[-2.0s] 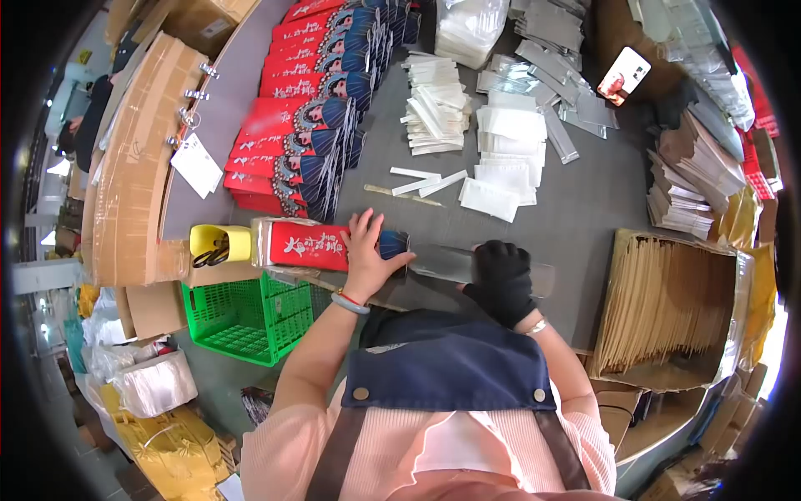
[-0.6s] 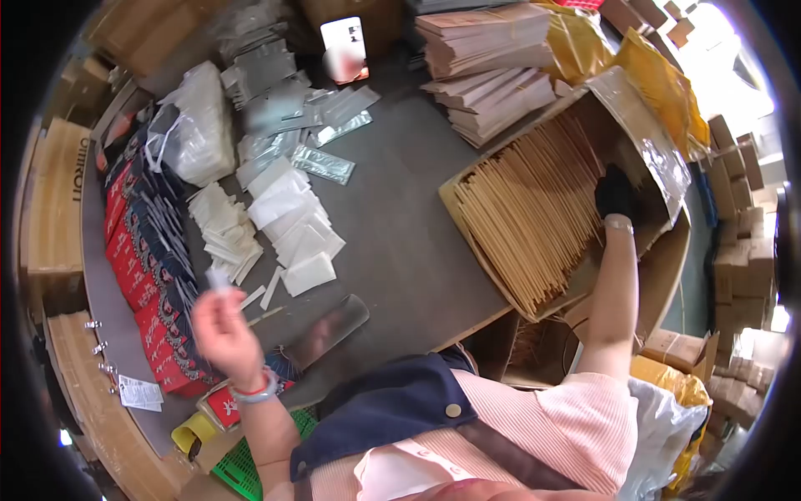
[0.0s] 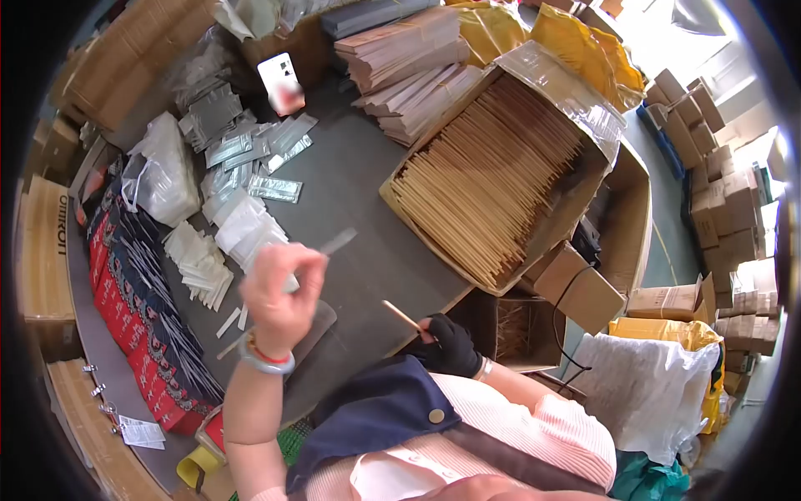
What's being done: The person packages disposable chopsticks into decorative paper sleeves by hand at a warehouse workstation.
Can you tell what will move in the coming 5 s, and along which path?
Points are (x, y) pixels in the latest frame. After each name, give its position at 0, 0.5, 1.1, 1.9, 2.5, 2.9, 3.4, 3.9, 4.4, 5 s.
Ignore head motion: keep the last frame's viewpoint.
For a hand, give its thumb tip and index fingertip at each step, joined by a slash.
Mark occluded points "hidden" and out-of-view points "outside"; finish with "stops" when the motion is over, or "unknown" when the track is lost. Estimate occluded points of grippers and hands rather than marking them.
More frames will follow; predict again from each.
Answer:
flat metal insertion guide: (313, 331) (313, 331) (313, 331) (313, 331) (313, 331) (302, 341) (319, 317) (308, 355) (308, 345) (308, 345)
red and blue paper sleeve: (220, 428) (220, 428) (220, 428) (220, 428) (238, 407) (240, 402) (158, 380) (158, 380) (164, 384) (172, 364)
single wooden chopstick: (413, 322) (500, 317) hidden hidden hidden hidden hidden hidden hidden hidden
pair of wooden chopsticks: hidden hidden hidden (450, 157) (286, 345) (234, 346) (178, 342) (178, 342) (188, 337) hidden
folded white napkin: (275, 289) (275, 289) (275, 290) (291, 348) (291, 354) (236, 355) (177, 352) (177, 352) (188, 345) hidden
white wrapped toothpick: (333, 245) (256, 321) (259, 299) (288, 349) hidden hidden hidden hidden hidden hidden
left hand: (310, 254)/(306, 252) (252, 330)/(250, 332) (275, 307)/(258, 291) (289, 357)/(276, 343) (302, 380)/(267, 353) (297, 378)/(288, 351) (249, 375)/(217, 361) (277, 375)/(234, 366) (196, 372)/(167, 340) (179, 379)/(130, 357)
right hand: (424, 335)/(423, 324) (500, 334)/(501, 324) (507, 211)/(509, 199) (501, 200)/(503, 189) (317, 321)/(305, 316) (307, 358)/(283, 331) (320, 339)/(297, 309) (301, 379)/(276, 353) (288, 335)/(268, 307) (273, 330)/(254, 308)

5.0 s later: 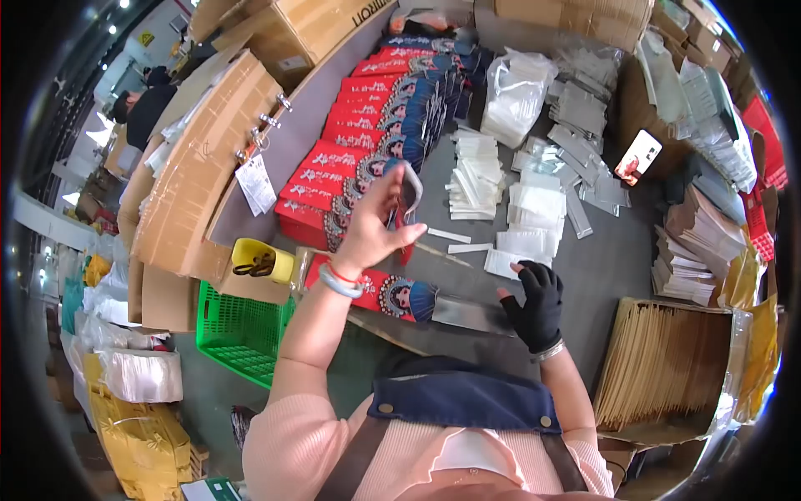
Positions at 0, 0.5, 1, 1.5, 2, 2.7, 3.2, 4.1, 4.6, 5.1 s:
red and blue paper sleeve: (405, 208) (351, 133) (355, 171) (355, 171) (355, 171) (355, 171) (355, 171) hidden hidden hidden
red and blue paper sleeve: (373, 291) (373, 291) (373, 291) (373, 291) (373, 291) (373, 291) (381, 293) (352, 168) stops
pair of wooden chopsticks: hidden hidden hidden hidden (658, 382) (538, 309) (484, 310) hidden hidden hidden
folded white napkin: (507, 264) (507, 264) (507, 264) (512, 267) (511, 267) (478, 314) (475, 317) hidden hidden hidden
white wrapped toothpick: (448, 235) (448, 235) (452, 234) (494, 260) (500, 263) (470, 310) hidden hidden hidden hidden
left hand: (417, 231)/(391, 159) (367, 159)/(351, 90) (444, 235)/(444, 231) (495, 272)/(501, 253) (496, 272)/(498, 257) (449, 315)/(455, 287) (442, 330)/(455, 288) (388, 195)/(408, 177) (412, 245)/(436, 216) (433, 265)/(455, 240)
right hand: (503, 293)/(515, 268) (564, 303)/(579, 282) (631, 338)/(646, 327) (649, 389)/(660, 383) (654, 383)/(661, 379) (577, 341)/(574, 328) (519, 320)/(519, 310) (668, 307)/(687, 264) (759, 268)/(732, 219) (771, 280)/(743, 226)

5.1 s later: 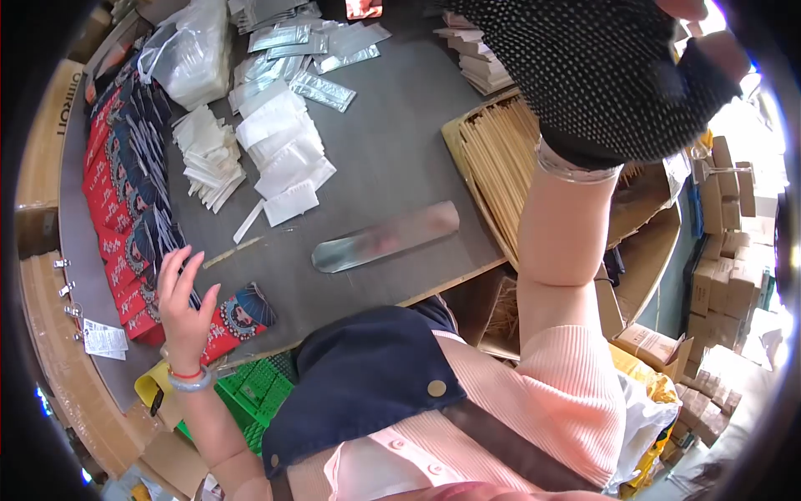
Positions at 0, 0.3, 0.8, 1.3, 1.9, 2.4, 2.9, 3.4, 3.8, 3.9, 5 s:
flat metal insertion guide: (386, 237) (386, 237) (334, 260) (299, 283) (290, 281) stops
red and blue paper sleeve: (228, 324) (228, 324) (222, 328) (217, 331) (210, 334) (210, 334) (210, 334) (210, 334) (226, 329) (229, 327) (140, 285)
pair of wooden chopsticks: hidden hidden hidden hidden hidden hidden (577, 142) (334, 226) (300, 275) (301, 275) hidden
folded white napkin: (290, 204) (290, 204) (290, 204) (290, 204) (290, 204) (292, 204) (295, 164) (309, 273) (307, 277) (311, 277) hidden
white wrapped toothpick: (249, 220) (249, 220) (249, 220) (249, 220) (248, 220) (233, 223) stops
left hand: (209, 288)/(198, 255) (239, 275)/(228, 256) (270, 299)/(226, 285) (269, 302)/(222, 282) (241, 231)/(236, 229) (276, 219)/(267, 215) (271, 197)/(262, 180) (297, 291)/(288, 268) (294, 317)/(267, 280) (296, 315)/(270, 276) (266, 296)/(220, 280)

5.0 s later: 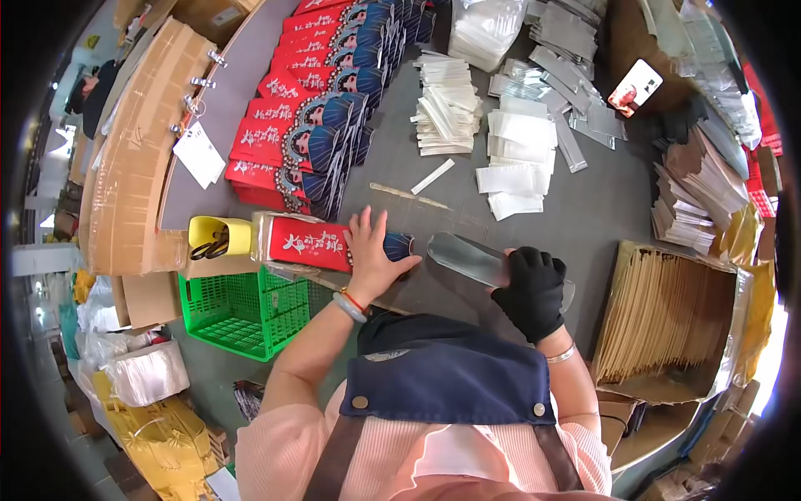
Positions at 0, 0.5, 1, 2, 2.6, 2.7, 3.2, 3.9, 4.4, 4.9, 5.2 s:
flat metal insertion guide: (498, 271) (450, 265) (482, 265) (482, 265) (482, 265) (474, 259) (530, 237) (512, 266) (520, 267) (516, 270) (509, 273)
red and blue paper sleeve: (335, 245) (339, 247) (335, 246) (337, 246) (361, 248) (361, 248) (297, 151) (276, 140) stops
red and blue paper sleeve: hidden hidden hidden hidden hidden hidden (356, 302) (328, 318) (322, 306) (348, 245) (348, 247)
pair of wooden chopsticks: hidden hidden hidden (480, 253) (440, 260) hidden hidden hidden hidden hidden hidden
folded white napkin: (516, 204) (516, 204) (516, 204) (457, 264) hidden hidden hidden hidden hidden hidden hidden
left hand: (411, 255)/(384, 210) (422, 232)/(404, 196) (423, 183)/(417, 178) (430, 267)/(433, 233) (437, 280)/(444, 233) (437, 282)/(448, 236) (390, 219)/(388, 187) (382, 351)/(399, 324) (371, 321)/(395, 310) (405, 250)/(432, 227) (428, 265)/(404, 219)
right hand: (494, 291)/(508, 253) (442, 281)/(453, 239) (647, 341)/(654, 339) (529, 277)/(526, 262) (452, 272)/(462, 244) (457, 278)/(472, 238) (526, 263)/(555, 231) (516, 289)/(539, 261) (520, 292)/(546, 264) (514, 295)/(537, 264) (502, 290)/(522, 257)

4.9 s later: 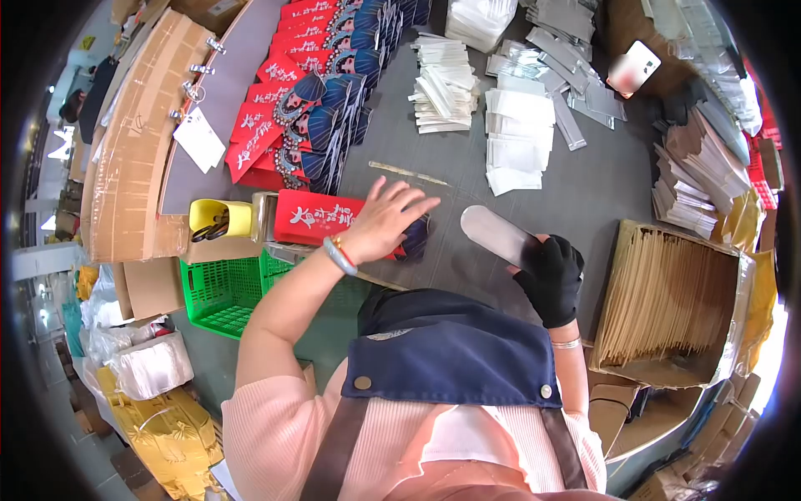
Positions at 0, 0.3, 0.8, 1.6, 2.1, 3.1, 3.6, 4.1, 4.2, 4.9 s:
flat metal insertion guide: (516, 245) (509, 248) (461, 247) (478, 248) stops
red and blue paper sleeve: (347, 220) (347, 224) (348, 224) (350, 215) (350, 215) (350, 215) (350, 215) (350, 215) (350, 215) (376, 229)
pair of wooden chopsticks: hidden hidden hidden hidden hidden (689, 302) (595, 250) (566, 230) (535, 222) (473, 241)
folded white napkin: hidden hidden hidden hidden hidden (515, 155) (522, 165) (507, 223) (476, 249) (471, 247)
left hand: (404, 227)/(431, 203) (428, 242)/(403, 196) (426, 243)/(404, 195) (430, 167)/(442, 156) (437, 154)/(435, 149) (498, 166)/(499, 144) (500, 166)/(507, 149) (485, 232)/(483, 214) (463, 251)/(467, 232) (441, 264)/(457, 221)
right hand: (514, 271)/(537, 239) (503, 266)/(522, 232) (443, 268)/(453, 226) (624, 278)/(638, 271) (649, 318)/(657, 322) (658, 330)/(659, 324) (577, 264)/(575, 259) (572, 263)/(571, 261) (564, 260)/(565, 253) (492, 248)/(494, 238)

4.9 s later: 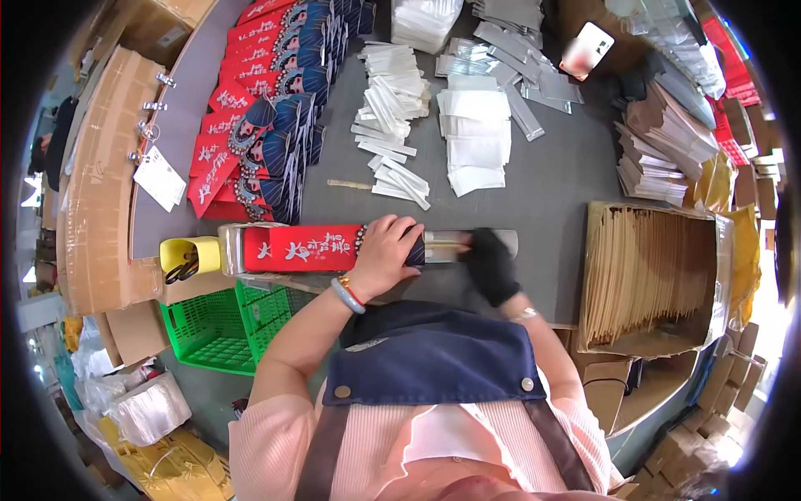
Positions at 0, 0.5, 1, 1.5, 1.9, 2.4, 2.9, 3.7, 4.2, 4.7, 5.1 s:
flat metal insertion guide: (453, 247) (487, 227) (470, 255) (427, 250) (427, 250) (427, 250) (427, 250) (427, 250) (427, 250) (500, 233) (507, 248)
red and blue paper sleeve: (230, 153) (230, 153) (230, 153) (230, 153) (230, 153) (230, 153) (230, 153) (230, 153) (230, 153) (230, 153) (219, 134)
red and blue paper sleeve: (343, 247) (302, 200) (255, 163) (255, 163) (255, 163) (255, 163) (255, 163) (255, 163) (255, 163) hidden hidden
red and blue paper sleeve: (322, 259) (322, 259) (309, 248) (311, 249) (311, 249) (311, 249) (311, 249) (309, 249) (335, 247) (235, 180) hidden
pair of wooden chopsticks: hidden hidden hidden hidden hidden hidden hidden (448, 252) (419, 245) hidden hidden
folded white napkin: (477, 182) (477, 182) (477, 182) (477, 182) (477, 182) (477, 182) (479, 183) (439, 250) hidden hidden hidden
left hand: (412, 273)/(422, 228) (362, 219)/(376, 206) (389, 251)/(352, 209) (396, 205)/(398, 188) (403, 189)/(401, 185) (405, 181)/(404, 178) (464, 194)/(465, 170) (389, 274)/(390, 230) (411, 269)/(423, 229) (284, 200)/(280, 164) (241, 132)/(226, 113)
right hand: (460, 250)/(462, 240) (486, 260)/(501, 220) (461, 273)/(467, 237) (460, 249)/(473, 214) (631, 290)/(640, 289) (635, 291)/(639, 289) (635, 290)/(641, 286) (487, 258)/(479, 244) (425, 259)/(429, 229) (500, 258)/(517, 226) (494, 259)/(518, 230)

